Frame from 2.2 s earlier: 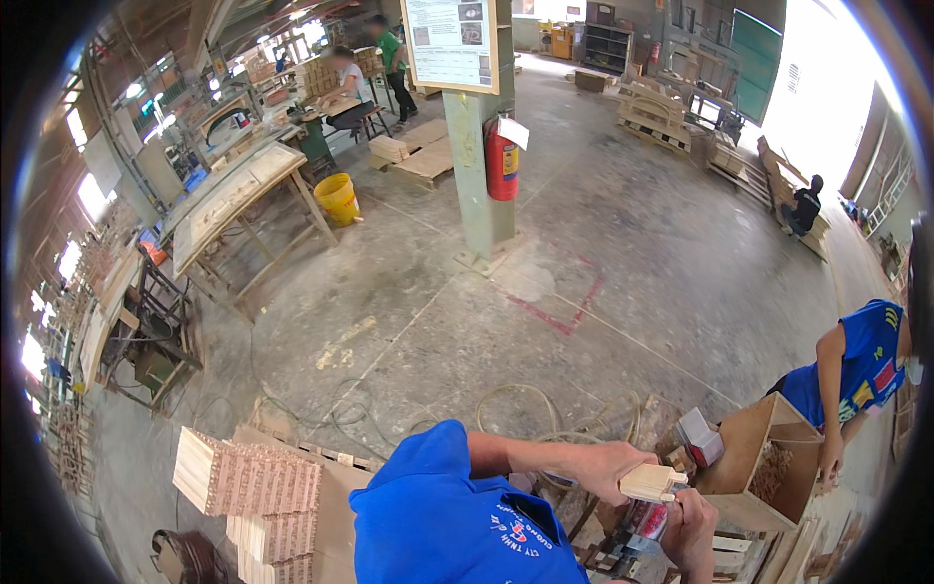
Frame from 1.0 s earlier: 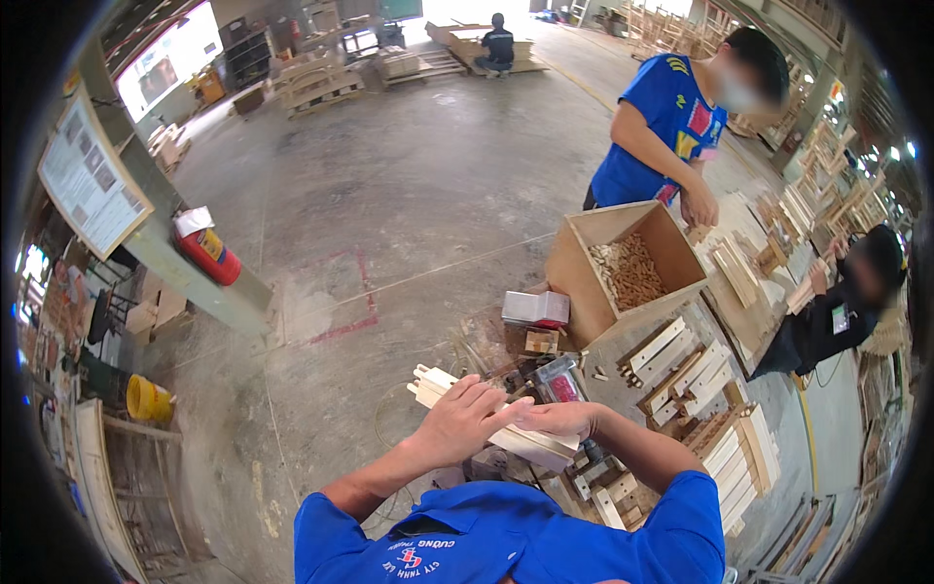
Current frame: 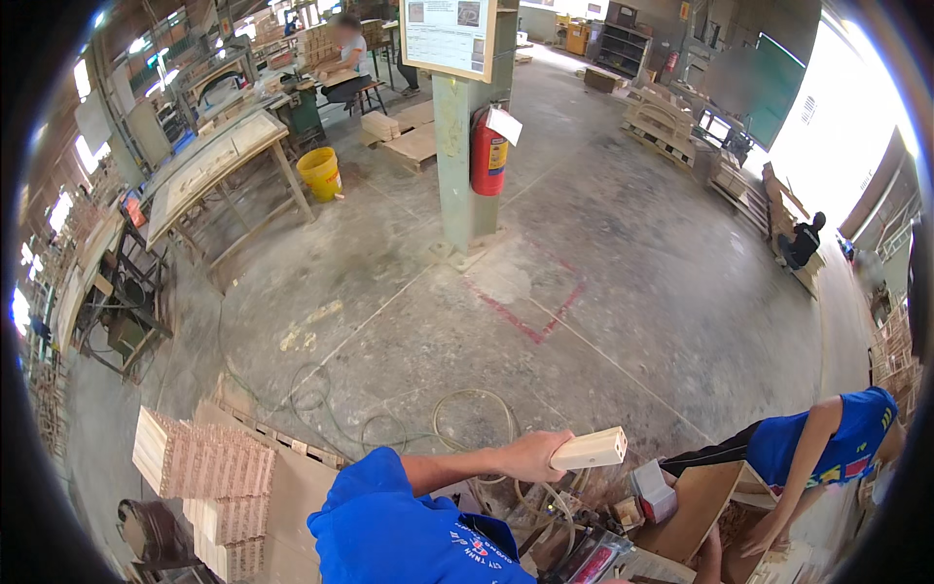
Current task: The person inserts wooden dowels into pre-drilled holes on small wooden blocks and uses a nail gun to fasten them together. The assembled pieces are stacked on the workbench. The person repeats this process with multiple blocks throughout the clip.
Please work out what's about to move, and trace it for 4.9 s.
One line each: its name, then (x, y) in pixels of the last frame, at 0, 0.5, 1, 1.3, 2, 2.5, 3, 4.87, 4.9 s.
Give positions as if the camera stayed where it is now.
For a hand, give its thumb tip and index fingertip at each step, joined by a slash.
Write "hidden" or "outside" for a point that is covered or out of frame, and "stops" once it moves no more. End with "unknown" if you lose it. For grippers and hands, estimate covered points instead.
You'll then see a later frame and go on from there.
pair of drilled wooden rails: (575, 453) (565, 460) (552, 500) (549, 531) (542, 549) (537, 543) (538, 542) (546, 538) (546, 538)
small wooden dowel: hidden hidden (650, 559) (617, 583) outside outside outside (593, 547) (593, 548)
left hand: (565, 470)/(574, 448) (555, 479)/(567, 455) (535, 516)/(557, 492) (528, 540)/(560, 521) (526, 551)/(558, 543) (521, 546)/(552, 539) (522, 548)/(552, 539) (525, 547)/(549, 531) (524, 547)/(549, 531)
right hand: (699, 515)/(692, 516) (747, 504)/(737, 498) (665, 564)/(662, 562) outside/(618, 583) outside outside outside outside outside

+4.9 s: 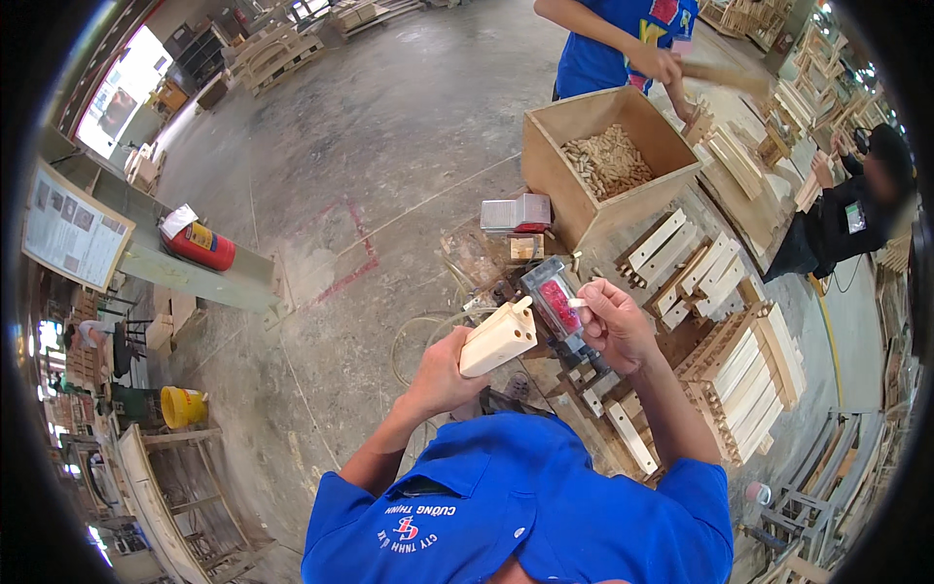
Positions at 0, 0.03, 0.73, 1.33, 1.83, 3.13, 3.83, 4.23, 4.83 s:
pair of drilled wooden rails: (486, 347) (486, 348) (490, 351) (489, 348) (478, 345) (490, 327) (479, 337) (471, 345) (475, 346)
small wooden dowel: (578, 302) (577, 305) (542, 316) (544, 311) (574, 262) hidden hidden (508, 303) (508, 300)
left hand: (485, 372)/(479, 341) (485, 372)/(480, 341) (487, 377)/(482, 344) (487, 376)/(482, 344) (475, 373)/(468, 343) (490, 350)/(482, 329) (478, 368)/(465, 334) stops
right hand: (593, 290)/(583, 295) (590, 291)/(580, 295) (554, 315)/(546, 305) (554, 316)/(546, 303) (577, 273)/(581, 262) (561, 281)/(552, 276) (522, 293)/(517, 287) (521, 305)/(516, 298) (522, 306)/(523, 299)

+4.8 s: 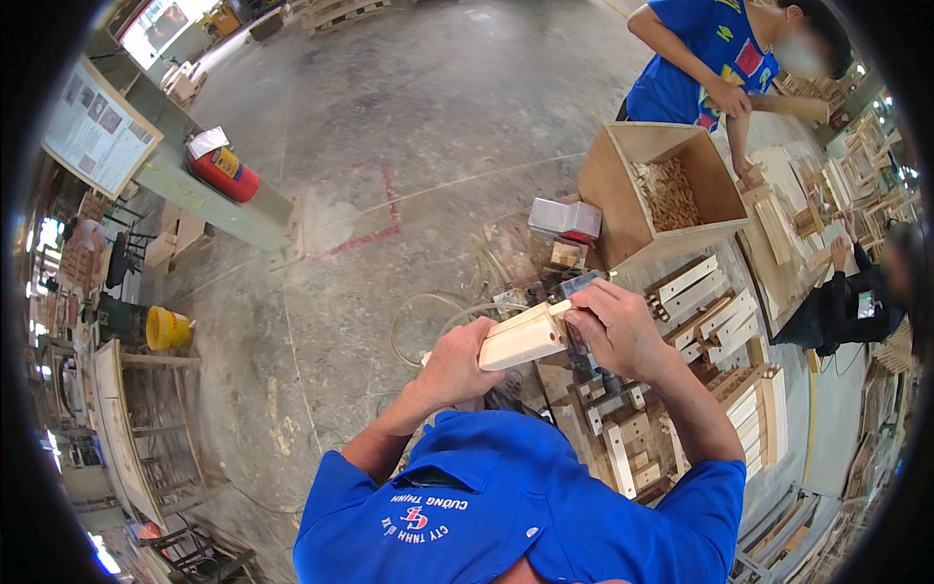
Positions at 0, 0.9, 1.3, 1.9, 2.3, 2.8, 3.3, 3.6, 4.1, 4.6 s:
pair of drilled wooden rails: (505, 342) (496, 288) (495, 268) (491, 281) (498, 295) (533, 336) (592, 360) (621, 367) (634, 366) (636, 373)
small wooden dowel: (560, 307) hidden hidden hidden hidden (592, 316) (655, 372) (680, 393) (689, 401) (684, 410)
small wooden dowel: hidden hidden hidden hidden hidden (613, 369) (661, 405) (684, 419) (693, 424) (685, 431)
left hand: (500, 367)/(497, 333) (498, 316)/(488, 293) (499, 302)/(484, 279) (494, 309)/(484, 288) (499, 325)/(490, 299) (521, 361)/(526, 323) (571, 378)/(597, 345) (604, 384)/(631, 355) (618, 375)/(648, 355) (620, 378)/(652, 362)
right hand: (573, 316)/(575, 309) (620, 190)/(621, 188) (591, 183)/(592, 183) (673, 176)/(671, 177) (683, 243)/(670, 234) (625, 366)/(623, 363) (662, 410)/(671, 403) (683, 426)/(693, 420) (692, 425)/(696, 426) (688, 431)/(687, 432)

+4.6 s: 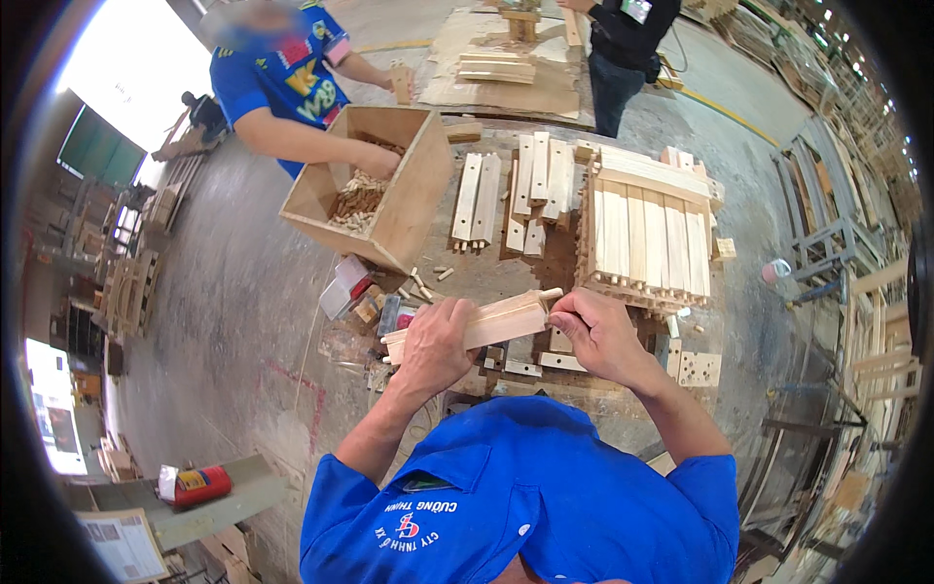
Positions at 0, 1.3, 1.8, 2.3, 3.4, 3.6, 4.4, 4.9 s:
pair of drilled wooden rails: (474, 327) (557, 324) (586, 348) (577, 345) (572, 339) (572, 342) (565, 346) (555, 345)
small wooden dowel: (550, 295) hidden hidden hidden hidden hidden (613, 331) (606, 329)
small wooden dowel: hidden hidden (634, 391) (635, 385) (634, 381) (633, 376) (631, 355) (626, 347)
left hand: (471, 344)/(471, 309) (538, 346)/(549, 327) (565, 372)/(577, 349) (557, 369)/(568, 346) (552, 363)/(564, 340) (552, 365)/(564, 335) (545, 366)/(554, 335) (540, 370)/(546, 335)
right hand: (552, 319)/(557, 317) (616, 386)/(612, 379) (634, 402)/(636, 394) (638, 394)/(642, 383) (635, 385)/(638, 378) (637, 389)/(641, 379) (640, 368)/(642, 360) (632, 357)/(636, 346)

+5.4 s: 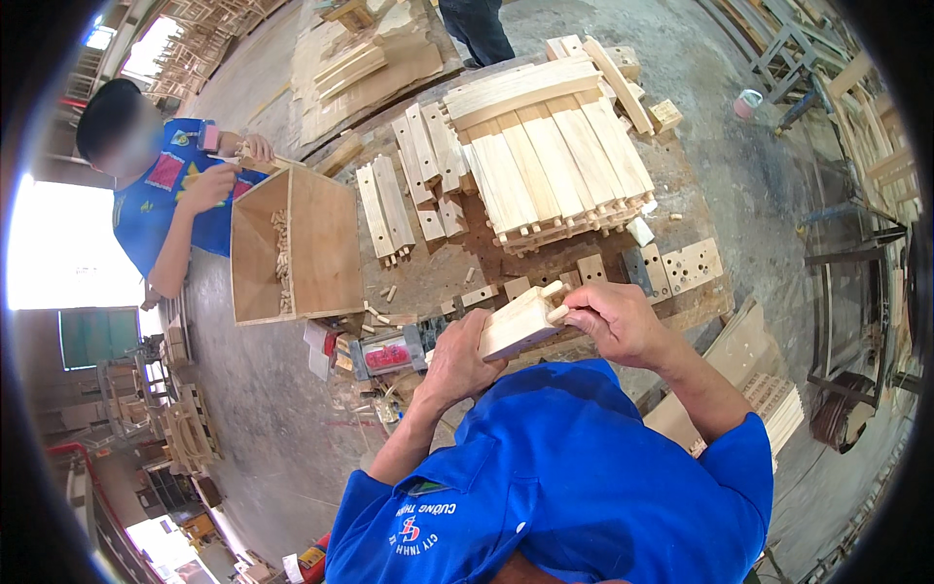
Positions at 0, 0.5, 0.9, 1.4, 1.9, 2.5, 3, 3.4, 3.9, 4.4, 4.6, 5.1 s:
pair of drilled wooden rails: (504, 331) (508, 329) (522, 324) (549, 296) (548, 303) (554, 302) (550, 302) (561, 301) stops
small wooden dowel: (552, 289) (573, 294) (588, 291) (614, 266) hidden hidden hidden hidden hidden hidden hidden hidden
small wooden dowel: (558, 312) (584, 317) (603, 298) (620, 281) hidden hidden hidden hidden hidden hidden hidden hidden
left hand: (502, 358)/(490, 323) (514, 352)/(504, 312) (534, 347)/(519, 307) (578, 314)/(549, 278) (578, 318)/(548, 275) (361, 390)/(348, 383) (359, 390)/(360, 394) (358, 395)/(364, 400) (369, 389)/(367, 390) (366, 394)/(366, 395) (369, 395)/(366, 394) (373, 387)/(370, 385)
right hand: (568, 318)/(568, 306) (584, 331)/(583, 305) (635, 316)/(639, 302) (661, 302)/(661, 294) (590, 312)/(593, 291) (542, 336)/(527, 282) (541, 326)/(525, 283) (546, 336)/(533, 280) (552, 334)/(535, 280) (555, 330)/(536, 278) (555, 332)/(536, 277) (559, 323)/(549, 277)

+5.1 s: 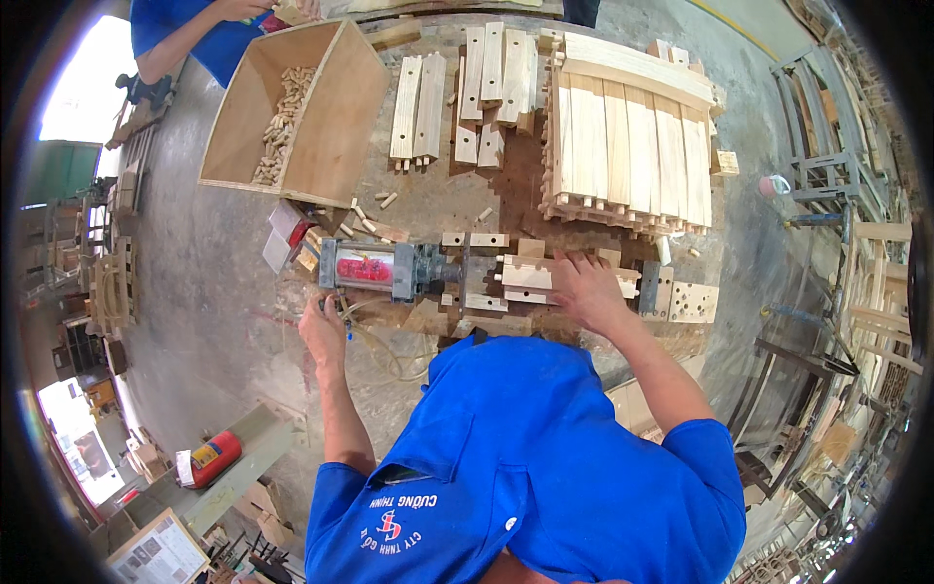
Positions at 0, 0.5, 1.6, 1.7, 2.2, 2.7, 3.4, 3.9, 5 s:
pair of drilled wooden rails: (569, 276) (563, 282) (640, 95) stops
wooden rail with dowels: (404, 108) (404, 108) (404, 108) (404, 108) (404, 108) (404, 108) (404, 108) (398, 107) (490, 178)
wooden rail with dowels: (429, 107) (429, 107) (429, 107) (429, 107) (429, 107) (429, 107) (429, 107) (412, 104) (541, 177)
left hand: (328, 297)/(326, 293) (328, 294)/(324, 293) (328, 294)/(326, 296) (328, 294)/(327, 297) (328, 293)/(325, 293) (331, 296)/(325, 292) (428, 142)/(384, 117) (435, 138)/(388, 128) (493, 248)/(476, 197)
right hand: (552, 299)/(561, 250) (567, 305)/(570, 263) (633, 119)/(632, 72) (633, 119)/(633, 72) (603, 99)/(630, 50) (592, 99)/(627, 49) (647, 229)/(650, 184) (617, 274)/(621, 244) (520, 241)/(525, 194)

